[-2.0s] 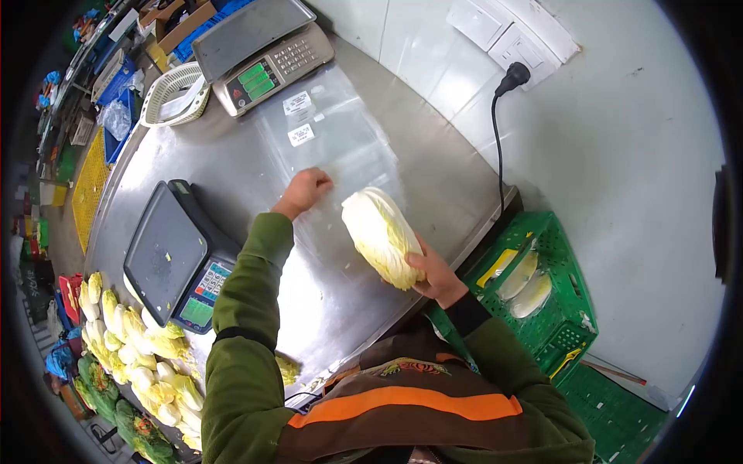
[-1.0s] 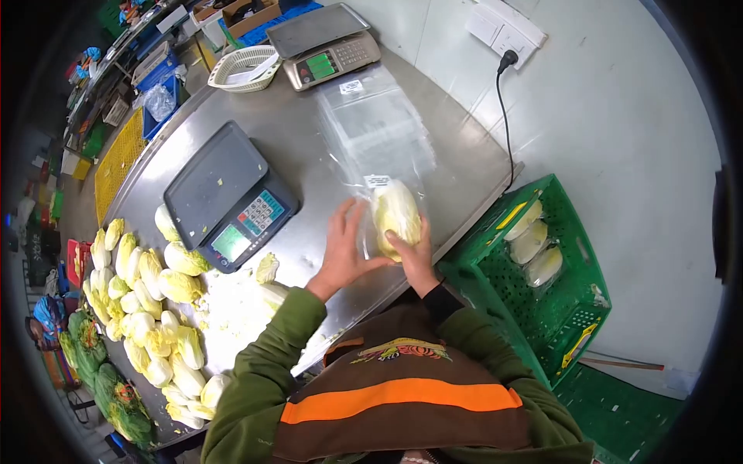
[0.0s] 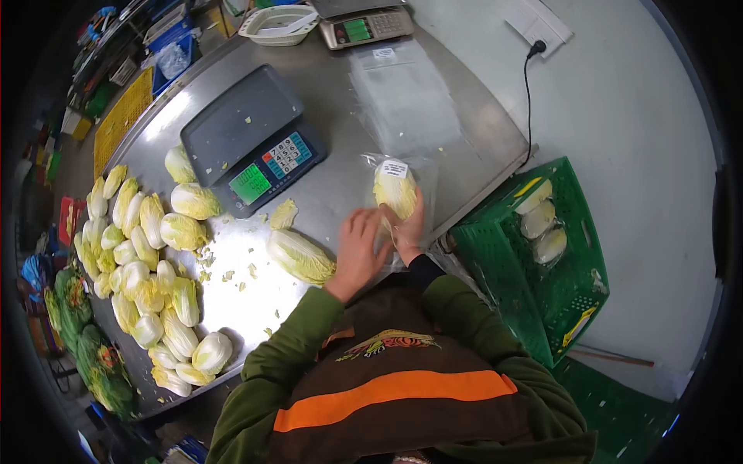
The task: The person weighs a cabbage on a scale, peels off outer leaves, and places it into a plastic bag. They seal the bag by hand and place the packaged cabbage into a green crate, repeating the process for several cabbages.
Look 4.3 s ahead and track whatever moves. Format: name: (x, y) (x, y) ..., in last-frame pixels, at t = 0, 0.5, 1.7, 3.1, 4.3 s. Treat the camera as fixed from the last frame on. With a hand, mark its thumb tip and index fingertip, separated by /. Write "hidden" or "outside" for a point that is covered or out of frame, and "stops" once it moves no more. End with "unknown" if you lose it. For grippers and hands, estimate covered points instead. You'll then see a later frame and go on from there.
pale yellow napa cabbage: (395, 190) (429, 184) (431, 192) (402, 246) (564, 268)
clear labelled plastic bag: (397, 195) (420, 200) (416, 209) (387, 250) (562, 269)
left hand: (388, 243)/(383, 211) (375, 232)/(369, 239) (367, 243)/(369, 248) (350, 263)/(359, 234) (514, 259)/(510, 256)
right hand: (403, 198)/(406, 188) (416, 188)/(446, 183) (428, 317)/(427, 310) (442, 263)/(428, 238) (569, 273)/(566, 264)

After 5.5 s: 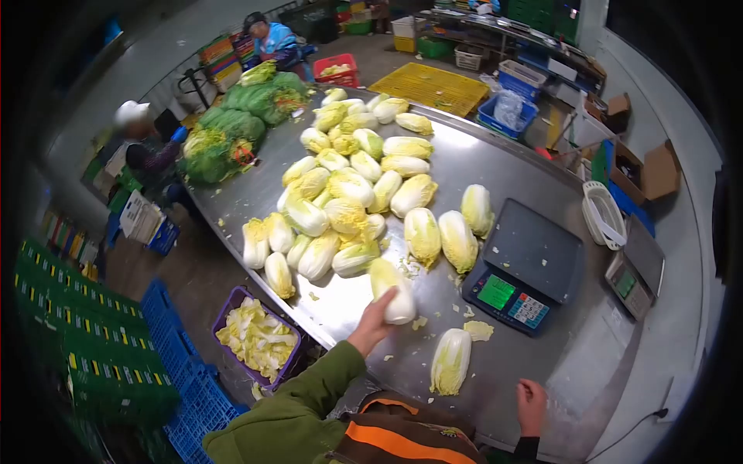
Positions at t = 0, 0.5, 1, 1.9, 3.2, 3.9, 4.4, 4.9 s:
pale yellow napa cabbage: (392, 290) (536, 257) (530, 253) (511, 318) (491, 317) (486, 327) (487, 335) (457, 334)
outer cabbage leaves: hidden hidden hidden hidden (519, 336) (522, 362) (510, 354) (489, 335)
left hand: (395, 290)/(398, 288) (542, 259)/(522, 230) (521, 228)/(501, 214) (508, 340)/(507, 319) (494, 342)/(495, 317) (479, 323)/(483, 314) (488, 359)/(488, 329) (463, 358)/(457, 331)
right hand: (521, 386)/(525, 382) (507, 393)/(509, 388) (503, 403)/(504, 399) (524, 347)/(538, 333) (500, 352)/(500, 346) (512, 356)/(513, 344) (500, 360)/(522, 344) (480, 349)/(487, 338)

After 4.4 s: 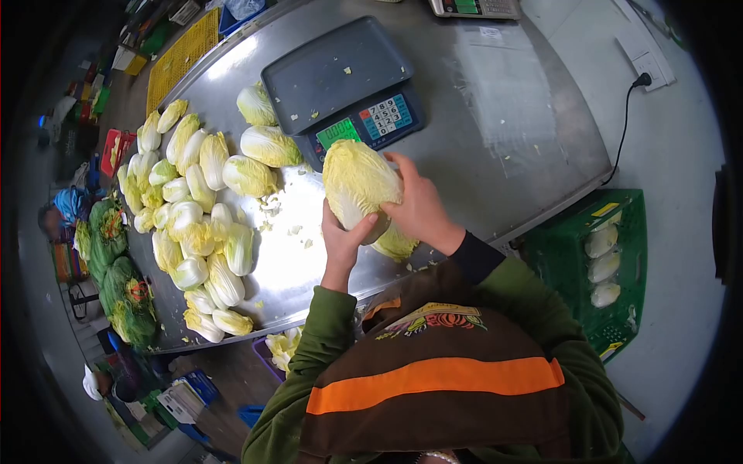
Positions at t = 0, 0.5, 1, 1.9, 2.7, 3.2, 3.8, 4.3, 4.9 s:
pale yellow napa cabbage: (358, 189) (335, 219) (304, 254) (316, 328) (378, 266) (531, 250) (593, 186) (565, 154) (541, 174)
outer cabbage leaves: (390, 186) (356, 190) (324, 229) (226, 373) hidden hidden hidden hidden hidden
clear labelled plastic bag: hidden hidden hidden hidden hidden (557, 94) (518, 85) (572, 109) (559, 152)
left hand: (373, 215)/(348, 187) (355, 238)/(330, 220) (322, 271)/(294, 259) (295, 336)/(304, 312) (349, 265)/(387, 261) (531, 225)/(516, 241) (506, 71)/(500, 69) (552, 122)/(553, 121) (547, 202)/(550, 194)
right hand: (387, 201)/(390, 164) (363, 209)/(360, 193) (329, 244)/(322, 233) (239, 379)/(225, 360) (388, 179)/(390, 172) (549, 280)/(527, 235) (606, 211)/(581, 197) (562, 164)/(561, 155) (539, 193)/(539, 178)

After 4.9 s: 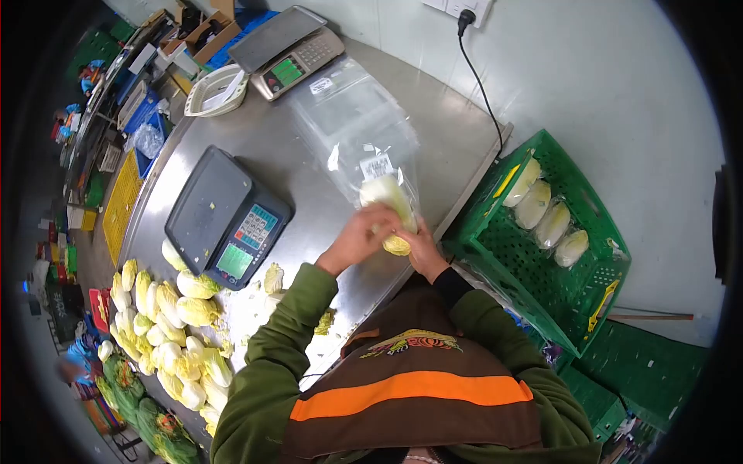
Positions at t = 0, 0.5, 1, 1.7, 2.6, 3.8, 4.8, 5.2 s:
pale yellow napa cabbage: (389, 209) (359, 220) (361, 221) (385, 234) (385, 234) (378, 284) (589, 298) (593, 265)
clear labelled plastic bag: (378, 186) (353, 232) (358, 233) (367, 257) (372, 254) (373, 287) (590, 298) (593, 265)
left hand: (396, 237)/(396, 228) (355, 276)/(359, 274) (346, 281)/(342, 278) (352, 307)/(351, 313) (337, 311)/(329, 294) (350, 315)/(346, 299) (485, 252)/(490, 258) (497, 251)/(496, 251)
right hand: (398, 226)/(399, 208) (367, 221)/(362, 216) (366, 217)/(368, 213) (368, 312)/(369, 307) (484, 354)/(483, 342) (403, 268)/(407, 260) (589, 296)/(592, 292) (593, 261)/(599, 267)

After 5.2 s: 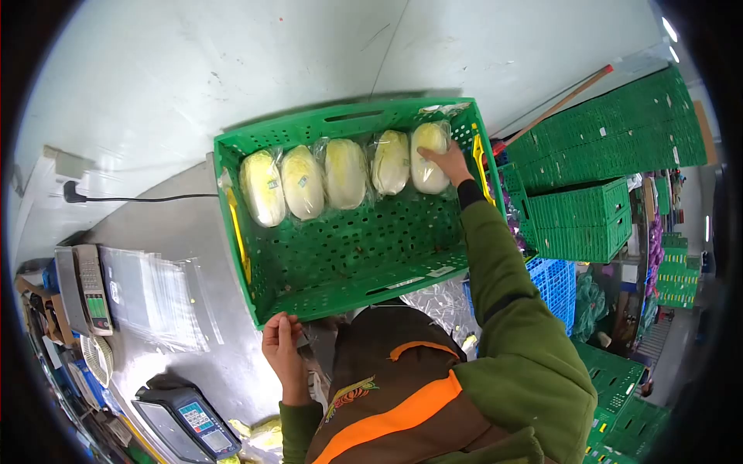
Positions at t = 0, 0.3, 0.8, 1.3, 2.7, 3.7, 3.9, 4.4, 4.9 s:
long pale napa cabbage: hidden hidden hidden hidden outside (182, 456) (178, 454) (209, 418) (205, 348)
clear labelled plastic bag: hidden hidden hidden hidden hidden (152, 308) (152, 308) (152, 308) (151, 293)
left hand: (282, 319)/(285, 314) (269, 327)/(271, 323) (275, 344)/(276, 337) (283, 406)/(284, 397) outside outside (192, 453)/(181, 461) (192, 419)/(191, 395) (140, 301)/(139, 300)
right hand: (424, 154)/(442, 143) (422, 155)/(446, 151) (380, 172)/(402, 143) (312, 199)/(298, 187) (275, 453)/(272, 448) (253, 417)/(250, 412) (247, 418)/(242, 413) (226, 431)/(196, 403) (209, 365)/(205, 328)

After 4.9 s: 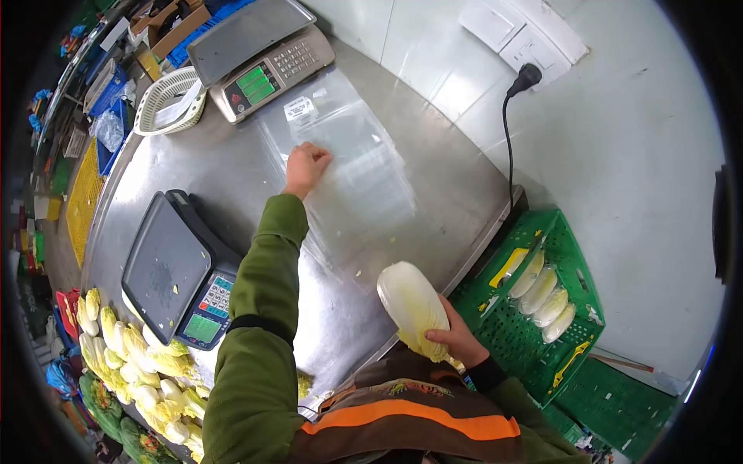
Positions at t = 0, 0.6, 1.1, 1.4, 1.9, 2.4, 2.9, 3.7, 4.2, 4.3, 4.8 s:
long pale napa cabbage: (414, 311) (378, 282) (343, 318) (319, 304) (291, 323) (310, 323) (310, 323) (310, 323) (310, 323) (310, 323) (316, 327)
clear labelled plastic bag: (342, 168) (352, 255) (342, 299) (331, 306) (305, 329) (318, 330) (314, 346) (323, 332) (323, 344) stops
left hand: (329, 159)/(327, 156) (382, 296)/(383, 290) (346, 358)/(304, 335) (326, 363)/(322, 357) (302, 371)/(292, 362) (319, 392)/(317, 388) (311, 396)/(314, 395) (308, 394)/(313, 391) (312, 399)/(319, 393) (315, 401)/(318, 398) (311, 392)/(305, 393)
right hand: (425, 335)/(423, 292) (376, 319)/(393, 267) (337, 340)/(359, 299) (309, 326)/(330, 292) (286, 347)/(301, 310) (350, 366)/(346, 350) (320, 410)/(322, 407) (397, 411)/(396, 406) (392, 366)/(386, 365) (391, 367)/(385, 365) (366, 380)/(363, 377)

